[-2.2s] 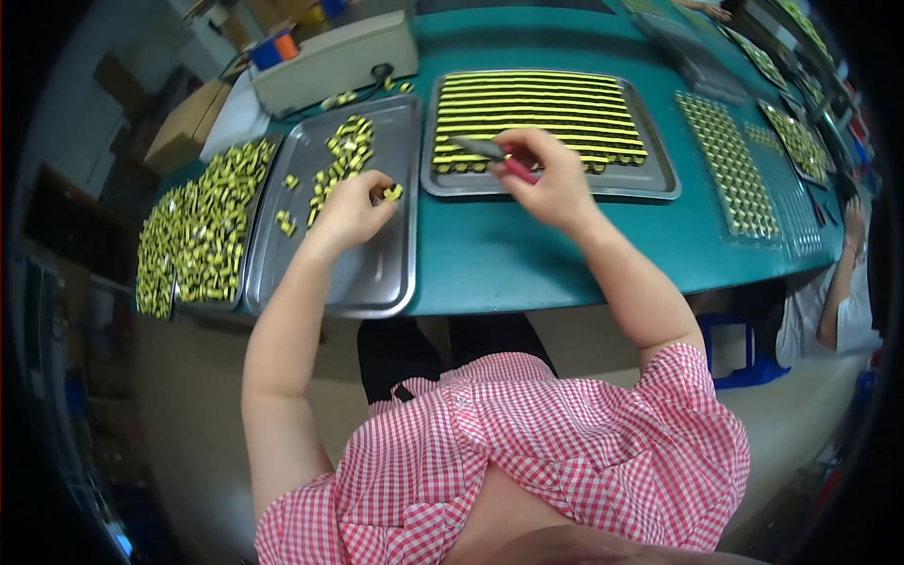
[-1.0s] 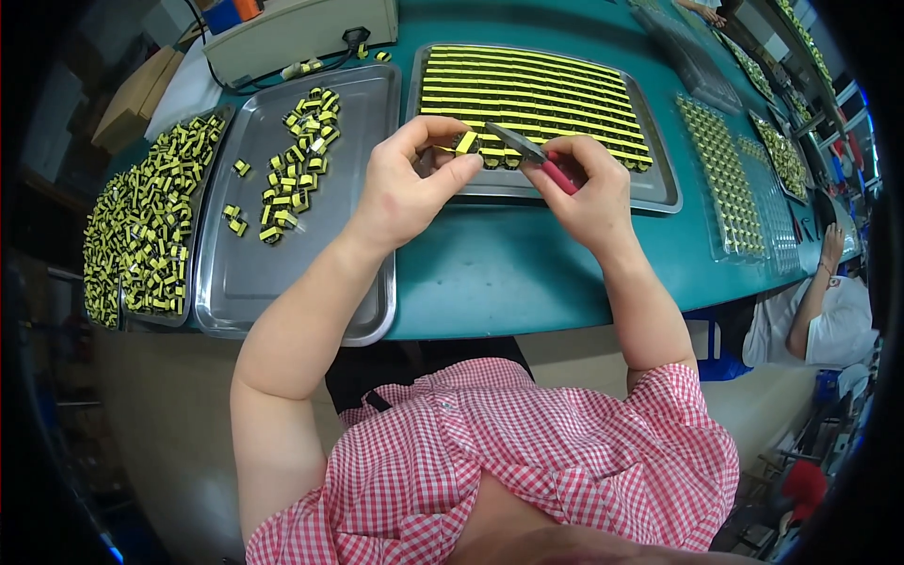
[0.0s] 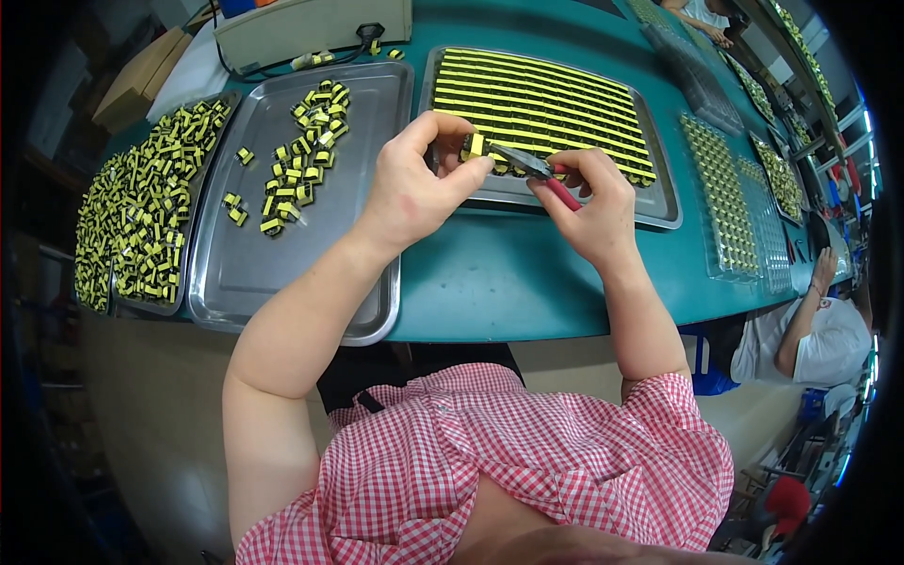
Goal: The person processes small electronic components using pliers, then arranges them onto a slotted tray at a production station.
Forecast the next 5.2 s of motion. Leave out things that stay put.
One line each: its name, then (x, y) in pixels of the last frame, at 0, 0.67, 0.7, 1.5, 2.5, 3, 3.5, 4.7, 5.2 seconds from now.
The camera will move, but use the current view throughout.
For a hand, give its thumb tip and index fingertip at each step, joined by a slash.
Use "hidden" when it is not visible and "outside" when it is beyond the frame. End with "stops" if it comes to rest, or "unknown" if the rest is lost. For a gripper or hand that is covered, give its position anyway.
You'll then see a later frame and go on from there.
red-handled pliers: (541, 171) (544, 177) (546, 176) (540, 176) (570, 153) (514, 249) (508, 257) (488, 266) (473, 255)
small yellow and black transformer: (476, 145) (479, 155) (479, 155) (479, 149) (521, 180) (490, 218) (486, 223) (478, 229) (468, 226)
small flat brown plate: (431, 160) (440, 168) (441, 166) (440, 163) (456, 194) (465, 211) (469, 217) (471, 223) (465, 216)
left hand: (486, 163)/(470, 135) (490, 172)/(474, 145) (489, 172)/(474, 146) (481, 157)/(481, 137) (491, 167)/(505, 148) (451, 127)/(504, 143) (459, 136)/(510, 149) (462, 142)/(521, 161) (461, 149)/(498, 163)
right hand: (539, 180)/(556, 163) (551, 187)/(568, 171) (551, 187)/(568, 171) (536, 187)/(555, 175) (540, 186)/(521, 175) (511, 229)/(510, 205) (509, 231)/(507, 212) (504, 242)/(498, 214) (495, 245)/(492, 215)

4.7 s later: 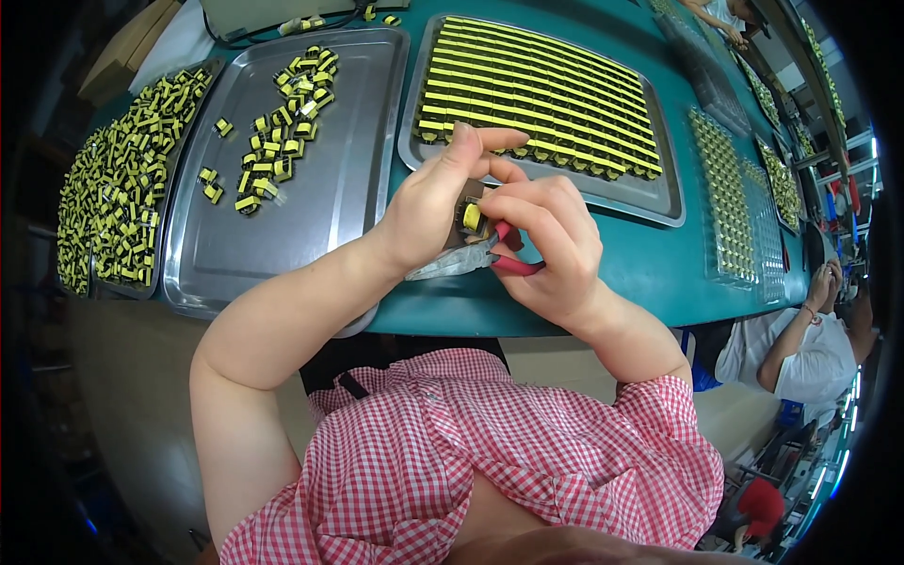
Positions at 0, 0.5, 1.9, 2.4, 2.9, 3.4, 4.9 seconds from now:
red-handled pliers: (480, 257) (465, 244) (627, 167) (640, 161) (563, 154) (560, 147) (529, 178)
small flat brown plate: (465, 209) (458, 199) (429, 173) hidden hidden hidden hidden
left hand: (460, 118)/(524, 143) (459, 126)/(498, 143) (438, 92)/(468, 115) (461, 111)/(477, 130) (469, 157)/(469, 151) (237, 131)/(254, 112) (232, 175)/(230, 159)
right hand: (499, 231)/(496, 202) (489, 234)/(489, 202) (628, 185)/(637, 172) (639, 178)/(651, 161) (560, 157)/(569, 140) (557, 158)/(568, 137) (531, 188)/(538, 163)

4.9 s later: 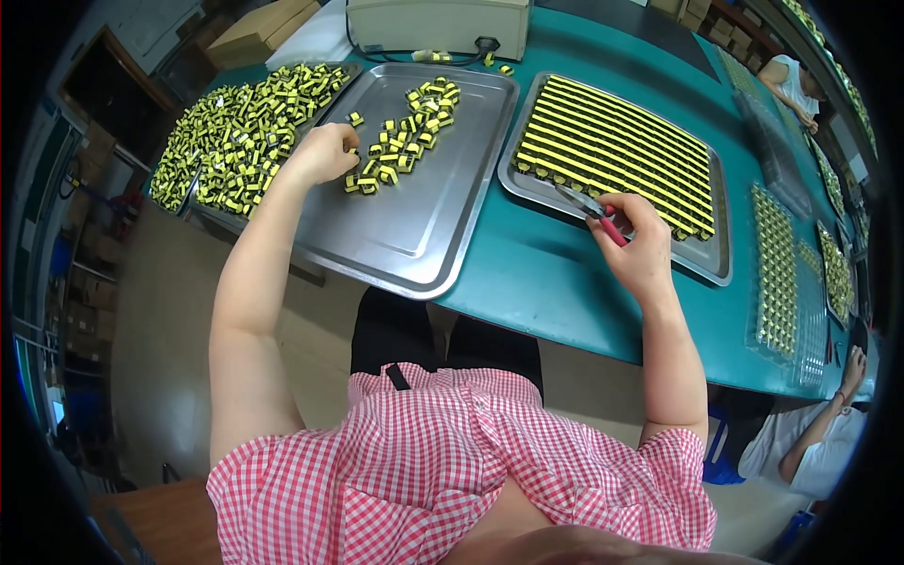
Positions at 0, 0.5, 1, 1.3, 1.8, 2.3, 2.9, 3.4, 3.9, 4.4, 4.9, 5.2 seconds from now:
red-handled pliers: (596, 213) (601, 202) (609, 194) (622, 190) (621, 192) (620, 194) (631, 198) (619, 206) (616, 208) (614, 210) (619, 216) (622, 219)
small yellow and black transformer: (352, 150) (527, 132) (579, 203) (584, 204) (590, 217) (589, 214) (575, 179) (564, 171) (562, 171) (563, 171) (564, 180) (567, 183)
small flat brown plate: hidden hidden (550, 209) (541, 207) (546, 209) (548, 208) (534, 180) (525, 172) (523, 170) (524, 171) (529, 181) (532, 184)
left hand: (353, 159)/(353, 147) (515, 137)/(523, 114) (575, 216)/(584, 185) (579, 225)/(585, 192) (584, 241)/(590, 195) (581, 240)/(594, 192) (578, 197)/(578, 167) (570, 193)/(567, 160) (567, 192)/(561, 159) (574, 194)/(561, 158) (571, 199)/(560, 166) (572, 203)/(559, 171)
right hand: (597, 223)/(605, 202) (590, 216)/(596, 196) (581, 213)/(584, 200) (595, 214)/(587, 197) (596, 220)/(585, 201) (606, 215)/(579, 202) (610, 210)/(617, 202) (614, 213)/(633, 203) unknown

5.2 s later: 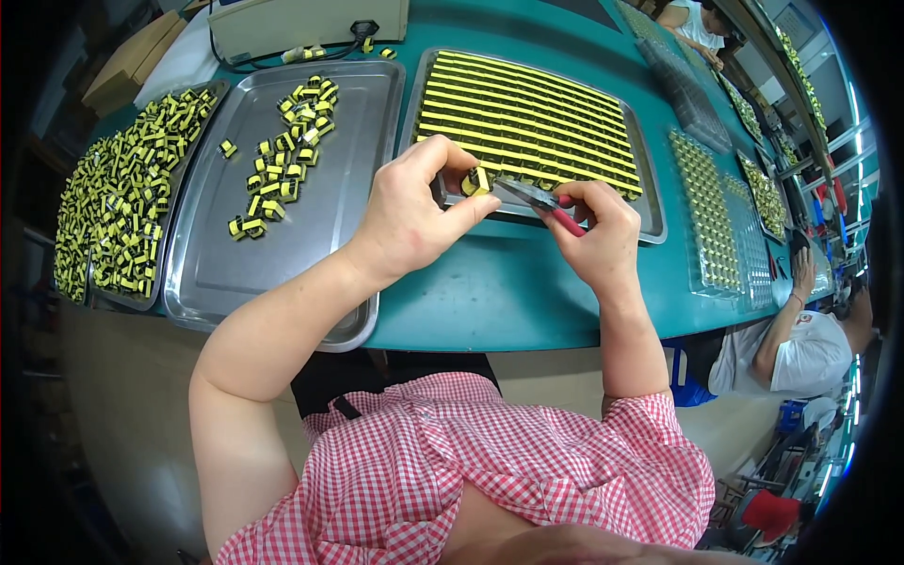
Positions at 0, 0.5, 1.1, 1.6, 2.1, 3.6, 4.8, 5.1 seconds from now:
red-handled pliers: (545, 203) (538, 199) (532, 200) (530, 200) (529, 201) (501, 271) (472, 286) (469, 268)
small yellow and black transformer: (479, 181) (475, 174) (473, 169) (471, 171) (469, 170) (478, 238) (470, 248) (470, 238)
small flat brown plate: (438, 189) (431, 183) (432, 182) (431, 182) (428, 180) (454, 231) (464, 242) (456, 229)
left hand: (488, 202)/(467, 169) (487, 199)/(469, 167) (481, 183)/(475, 159) (481, 184)/(475, 157) (480, 189)/(473, 161) (444, 147)/(491, 161) (458, 161)/(512, 182) (450, 157)/(483, 169)
right hand: (549, 206)/(564, 193) (537, 205)/(554, 192) (531, 211)/(549, 196) (529, 214)/(549, 198) (528, 214)/(546, 197) (497, 250)/(497, 224) (485, 262)/(486, 236) (498, 254)/(499, 226)

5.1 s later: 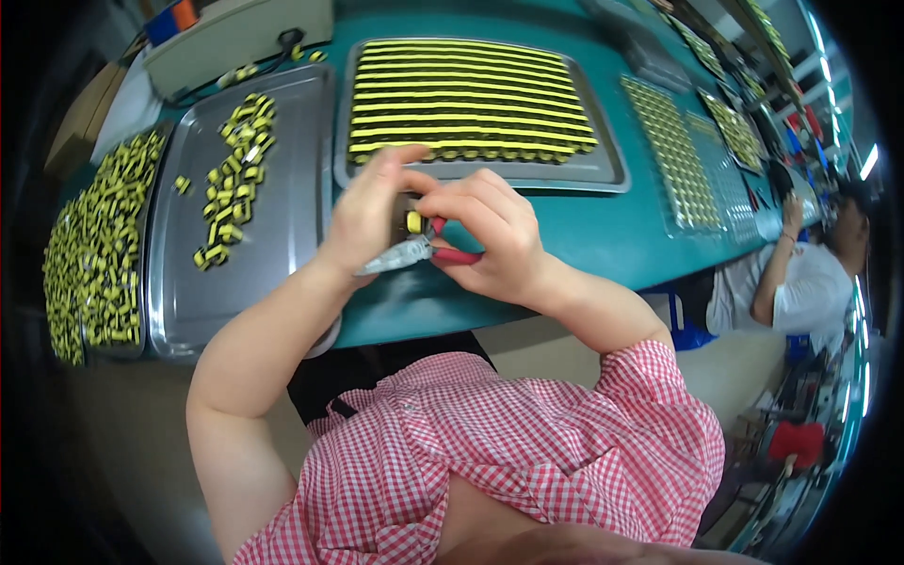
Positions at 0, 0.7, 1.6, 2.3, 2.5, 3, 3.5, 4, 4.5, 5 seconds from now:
red-handled pliers: (418, 251) (583, 151) (581, 142) (474, 135) (463, 151) (445, 154) (460, 142) (469, 135) (469, 137) (462, 141)
small yellow and black transformer: hidden hidden hidden hidden (246, 221) (428, 181) (434, 178) (437, 173) (438, 175) (426, 165)
small flat brown plate: (403, 215) (362, 193) (354, 192) (379, 190) (387, 190) (406, 189) (386, 190) (387, 188) (381, 181) (381, 179)
left hand: (380, 146)/(421, 151) (343, 116)/(383, 131) (345, 122)/(378, 134) (240, 231)/(240, 208) (245, 232)/(241, 211) (437, 209)/(434, 165) (434, 202)/(435, 163) (438, 194)/(428, 163) (438, 188)/(429, 160) (431, 181)/(425, 154)
right hand: (447, 232)/(437, 204) (580, 162)/(593, 157) (585, 158)/(592, 144) (471, 151)/(479, 129) (464, 167)/(469, 144) (436, 184)/(433, 161) (457, 166)/(427, 172) (462, 166)/(432, 172) (464, 162)/(435, 178) (460, 163)/(439, 181)

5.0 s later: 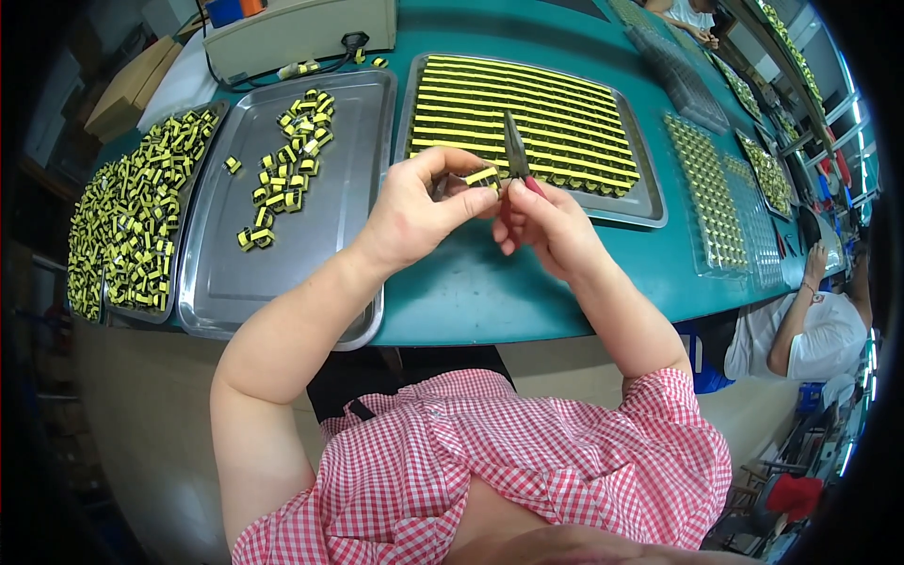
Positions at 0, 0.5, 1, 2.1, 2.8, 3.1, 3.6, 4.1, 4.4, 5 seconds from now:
red-handled pliers: (518, 161) (525, 180) (524, 185) (526, 187) (520, 189) stops
small yellow and black transformer: (483, 179) (460, 157) (459, 159) (460, 168) (460, 167) (462, 171) (459, 167) (455, 159) (457, 163) (461, 167)
small flat brown plate: (438, 188) (417, 169) (417, 171) (422, 176) (419, 178) (423, 185) (421, 182) (415, 174) (415, 178) (419, 180)
left hand: (487, 196)/(483, 169) (478, 175)/(458, 147) (478, 179)/(456, 149) (479, 186)/(458, 159) (480, 187)/(454, 157) (481, 189)/(457, 160) (477, 182)/(451, 159) (475, 172)/(456, 152) (477, 181)/(455, 156) (480, 186)/(458, 160)
right hand: (515, 182)/(492, 197) (521, 195)/(539, 179) (524, 197)/(539, 177) (529, 197)/(544, 181) (524, 202)/(538, 186) (527, 202)/(544, 187) (519, 201)/(537, 184) (518, 201)/(536, 185) (522, 198)/(540, 181) (527, 198)/(543, 188)

